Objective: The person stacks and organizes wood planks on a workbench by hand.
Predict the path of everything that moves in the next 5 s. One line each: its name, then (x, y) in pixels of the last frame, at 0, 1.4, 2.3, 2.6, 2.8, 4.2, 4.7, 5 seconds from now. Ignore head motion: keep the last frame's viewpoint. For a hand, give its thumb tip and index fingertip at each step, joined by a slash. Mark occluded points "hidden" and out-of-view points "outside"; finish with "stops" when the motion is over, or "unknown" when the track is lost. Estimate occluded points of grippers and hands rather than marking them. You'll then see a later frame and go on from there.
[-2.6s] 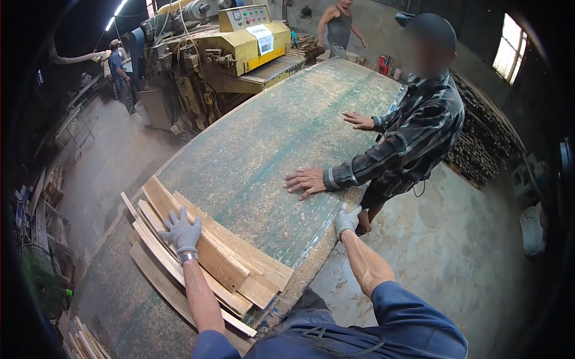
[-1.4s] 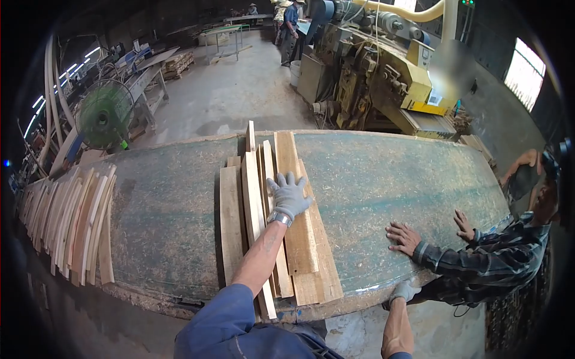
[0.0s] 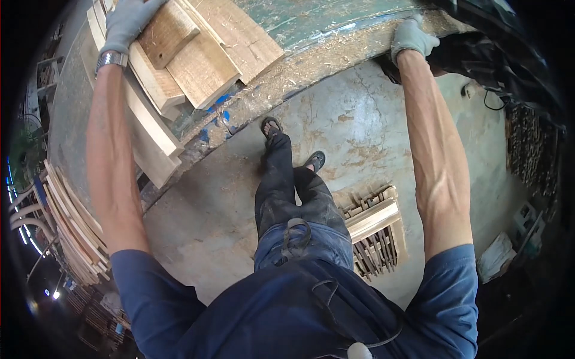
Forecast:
pale plank with rippled saw marks: (142, 61) (142, 61) (142, 61) (142, 61) (142, 61) (119, 35) (117, 55) (118, 46)
left hand: outside outside outside outside outside outside (120, 49)/(116, 37) (127, 39)/(123, 31)
right hand: (414, 16)/(432, 42) (415, 19)/(435, 42) (409, 25)/(423, 34) (419, 22)/(430, 39) (420, 24)/(429, 40) (418, 18)/(430, 36) (400, 29)/(429, 33) (129, 66)/outside

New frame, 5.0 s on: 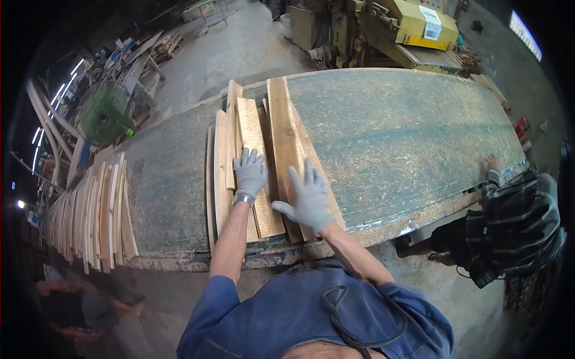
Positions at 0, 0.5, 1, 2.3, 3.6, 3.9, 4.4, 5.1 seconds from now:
brown wooden plank with a knot: (287, 145) (334, 151) (359, 164) (401, 157) (401, 157) (401, 157) (401, 157) (418, 145)
tan wooden plank: (296, 175) (296, 175) (296, 175) (300, 159) (382, 156) (382, 156) (382, 156) (405, 155)
wide golden wooden plank: (317, 169) (317, 169) (317, 169) (317, 169) (311, 160) (322, 167) (335, 164) (389, 160)
dark brown wooden plank: (277, 180) (277, 180) (277, 180) (277, 180) (277, 180) (277, 180) (310, 164) (368, 156)
long pale wooden plank: (221, 184) (221, 184) (221, 184) (177, 195) (174, 221) stops
left hand: (264, 167)/(262, 156) (264, 167)/(261, 156) (265, 167)/(262, 153) (184, 201)/(165, 181) (251, 207)/(254, 198) (274, 200)/(264, 180) (330, 182)/(315, 162) (381, 193)/(376, 168)
right hand: (283, 203)/(300, 168) (365, 188)/(350, 176) (375, 196)/(392, 179) (325, 203)/(331, 179) (328, 229)/(338, 204) (355, 217)/(363, 203) (361, 212)/(378, 198) (420, 213)/(432, 198)

